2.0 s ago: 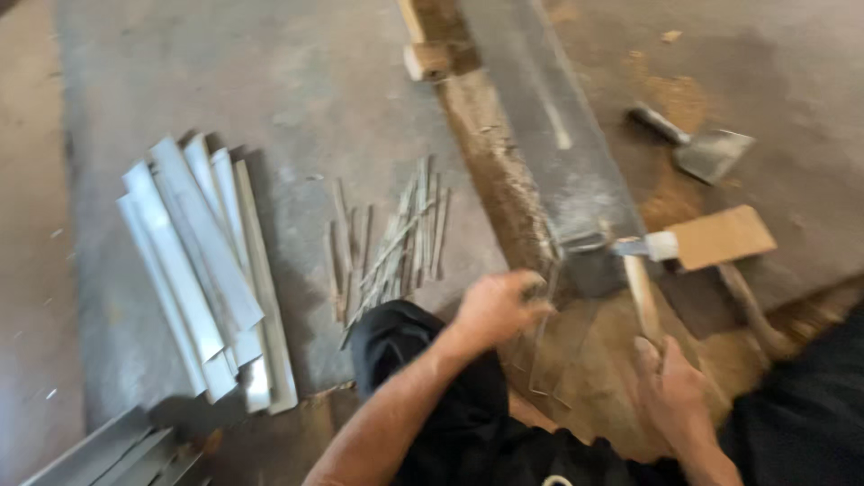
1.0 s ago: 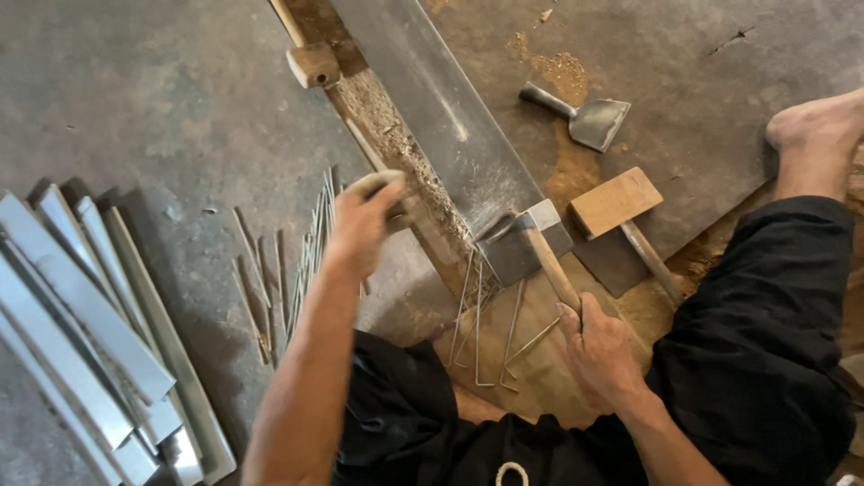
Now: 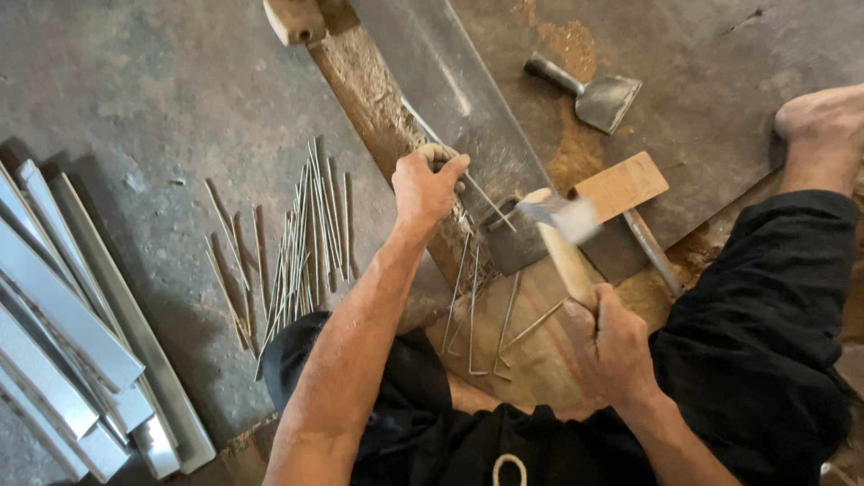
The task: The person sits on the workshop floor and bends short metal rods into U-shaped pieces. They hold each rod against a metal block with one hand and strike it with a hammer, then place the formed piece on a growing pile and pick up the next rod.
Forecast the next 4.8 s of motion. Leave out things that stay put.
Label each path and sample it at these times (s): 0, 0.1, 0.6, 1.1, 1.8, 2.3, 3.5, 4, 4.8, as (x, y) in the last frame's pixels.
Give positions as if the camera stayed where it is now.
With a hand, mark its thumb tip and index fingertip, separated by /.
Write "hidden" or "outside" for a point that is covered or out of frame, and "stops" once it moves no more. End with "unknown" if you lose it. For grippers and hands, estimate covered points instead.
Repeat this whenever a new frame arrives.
wooden-handled metal hammer: (567, 259) (565, 265) (548, 241) (600, 265) (570, 255) (563, 252) (560, 262) (541, 255) (544, 240)
thin metal rod: (458, 165) (459, 165) (461, 161) (462, 155) (470, 148) (446, 293) hidden hidden hidden
left hand: (464, 157)/(458, 164) (466, 158)/(460, 164) (467, 152)/(463, 159) (473, 155)/(465, 164) (485, 159)/(471, 164) (449, 283)/(436, 273) (472, 164)/(465, 166) (475, 164)/(463, 170) (483, 160)/(469, 165)

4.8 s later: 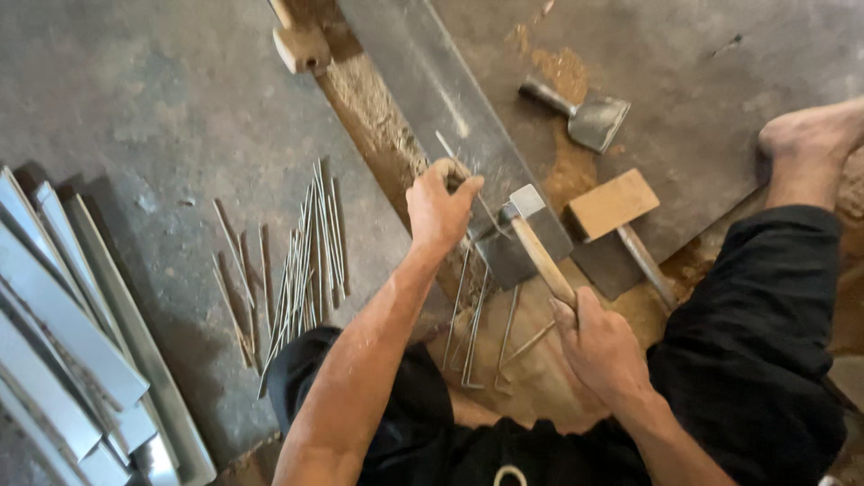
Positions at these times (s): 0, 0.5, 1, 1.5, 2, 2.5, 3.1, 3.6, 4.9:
wooden-handled metal hammer: (540, 255) (578, 258) (532, 263) (562, 265) (559, 271) (559, 273) (543, 268) (532, 265) (577, 254)
thin metal rod: hidden hidden hidden hidden (307, 239) (450, 181) (462, 192) (461, 186) (482, 182)
left hand: (479, 179)/(467, 183) (488, 178)/(471, 182) (493, 179)/(477, 175) (405, 254)/(395, 249) (323, 229)/(315, 233) (460, 178)/(461, 178) (473, 184)/(465, 188) (476, 183)/(466, 187) (495, 184)/(477, 181)
right hand: (558, 310)/(576, 313) (573, 305)/(586, 302) (551, 312)/(564, 310) (567, 315)/(578, 325) (564, 320)/(577, 322) (565, 326)/(579, 328) (555, 317)/(571, 327) (552, 315)/(564, 305) (575, 309)/(587, 306)

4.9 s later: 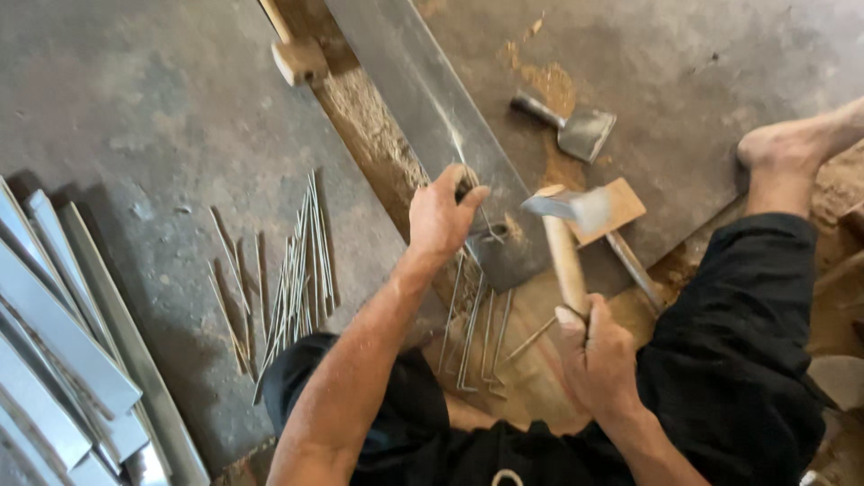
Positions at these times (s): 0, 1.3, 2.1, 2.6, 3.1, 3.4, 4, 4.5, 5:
wooden-handled metal hammer: (566, 259) (529, 280) (522, 274) (538, 291) (520, 288) (554, 284) (532, 284) (528, 287) (551, 273)
thin metal rod: (474, 190) (471, 202) (525, 330) stops
thin metal rod: hidden hidden hidden (286, 255) (335, 186) (437, 205) (444, 211) stops
left hand: (486, 192)/(469, 189) (487, 213)/(468, 212) (406, 236)/(404, 230) (299, 239)/(296, 244) (358, 206)/(351, 184) (446, 203)/(446, 204) (456, 212)/(453, 218) stops
right hand: (564, 313)/(576, 309) (541, 328)/(556, 326) (535, 328)/(549, 331) (543, 339)/(558, 346) (536, 338)/(541, 338) (563, 334)/(569, 338) (549, 335)/(564, 341) (550, 334)/(565, 334) (558, 323)/(574, 323)

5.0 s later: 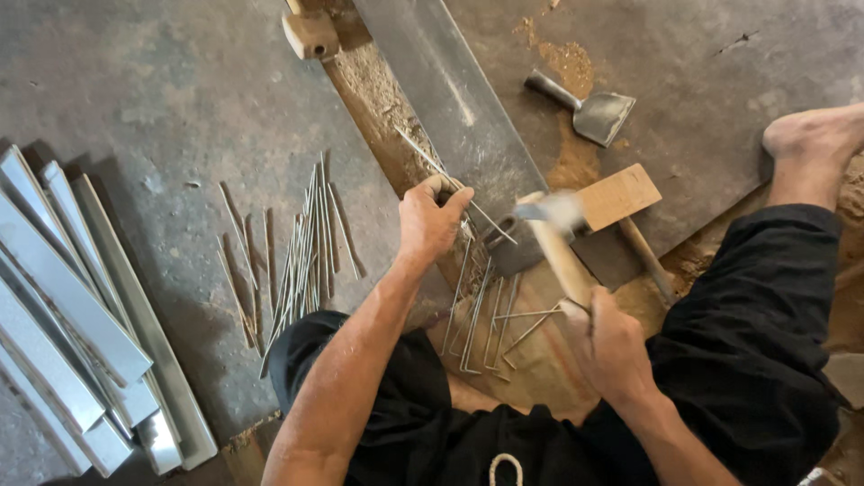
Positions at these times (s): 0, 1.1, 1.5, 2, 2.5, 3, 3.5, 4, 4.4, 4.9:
wooden-handled metal hammer: (560, 257) (575, 257) (557, 268) (557, 272) (556, 276) (551, 274) (540, 271) (546, 279) (554, 267) (557, 261)
thin metal rod: (456, 186) (460, 177) (436, 213) (500, 336) (500, 336) (500, 336) (500, 336) (500, 336) (500, 336) hidden
thin metal rod: hidden hidden hidden (314, 239) (432, 187) (473, 194) (474, 197) (475, 214) (463, 218) (459, 222)
left hand: (468, 190)/(461, 195) (476, 188)/(469, 190) (457, 229)/(457, 233) (341, 223)/(325, 227) (436, 191)/(428, 167) (480, 195)/(472, 193) (488, 198)/(473, 195) (484, 213)/(474, 212) (471, 211)/(465, 216) (466, 214)/(460, 221)
right hand: (566, 307)/(582, 307) (573, 310)/(582, 313) (560, 317)/(565, 319) (559, 320)/(569, 327) (560, 324)/(566, 324) (559, 324)/(568, 328) (550, 320)/(562, 322) (555, 329)/(565, 330) (568, 316)/(584, 321) (572, 307)/(588, 302)

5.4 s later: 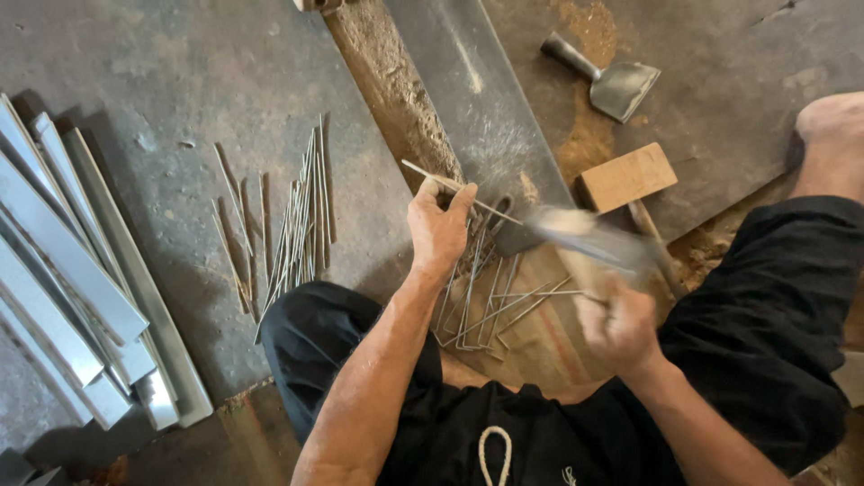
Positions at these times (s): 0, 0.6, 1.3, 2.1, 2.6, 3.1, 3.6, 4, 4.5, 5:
wooden-handled metal hammer: (587, 263) (592, 238) (565, 243) (569, 223) (563, 236) (568, 242) (561, 256) (571, 265) (543, 251) (568, 242)
thin metal rod: (462, 192) (465, 191) (445, 202) (439, 202) (240, 406) stops
thin metal rod: (234, 198) (234, 198) (234, 198) (234, 198) (234, 198) (242, 196) (384, 151) (463, 177) (464, 168) (470, 164)
left hand: (472, 185)/(464, 193) (478, 184)/(463, 192) (464, 196)/(457, 197) (458, 183)/(446, 186) (243, 358)/(226, 354) (253, 199)/(230, 203) (392, 154)/(394, 149) (470, 174)/(470, 179) (478, 167)/(473, 175) (480, 164)/(474, 171)
right hand: (582, 284)/(589, 286) (588, 279)/(596, 275) (566, 292)/(563, 308) (570, 281)/(582, 273) (567, 283)/(564, 310) (569, 293)/(570, 313) (566, 307)/(572, 302) (576, 315)/(581, 315) (559, 298)/(570, 300) (576, 297)/(585, 293)

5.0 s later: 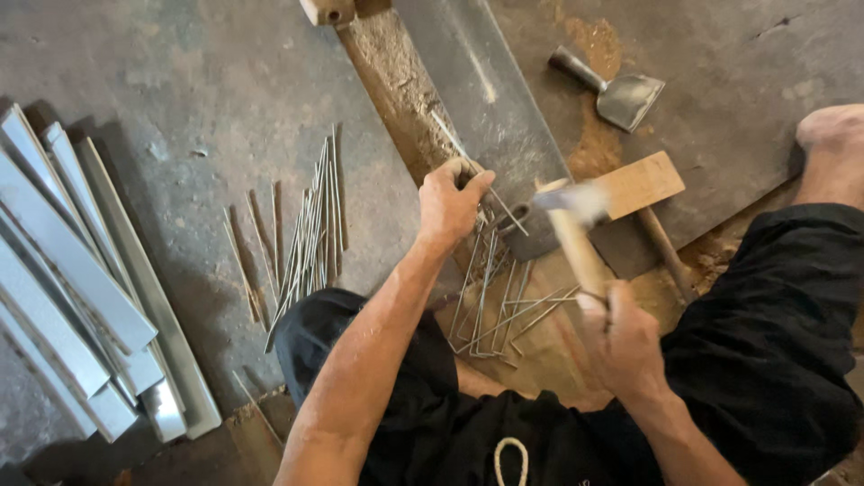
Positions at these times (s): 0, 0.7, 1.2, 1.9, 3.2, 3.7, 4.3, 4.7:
wooden-handled metal hammer: (575, 248) (569, 240) (572, 262) (585, 262) (579, 245) (587, 253) (557, 258) (573, 263)
thin metal rod: (240, 265) (240, 265) (240, 265) (240, 265) (214, 235) (449, 169) (471, 177) (476, 179)
left hand: (488, 173)/(482, 180) (499, 171)/(485, 177) (505, 175)/(491, 178) (484, 173)/(480, 180) (234, 234)/(235, 239) (447, 161)/(448, 161) (471, 169)/(466, 173) (479, 170)/(472, 174)
right hand: (585, 303)/(593, 299) (576, 296)/(590, 295) (572, 300)/(587, 299) (584, 309)/(593, 307) (579, 295)/(590, 305) (595, 306)/(596, 317) (571, 304)/(585, 303) (579, 303)/(592, 300)

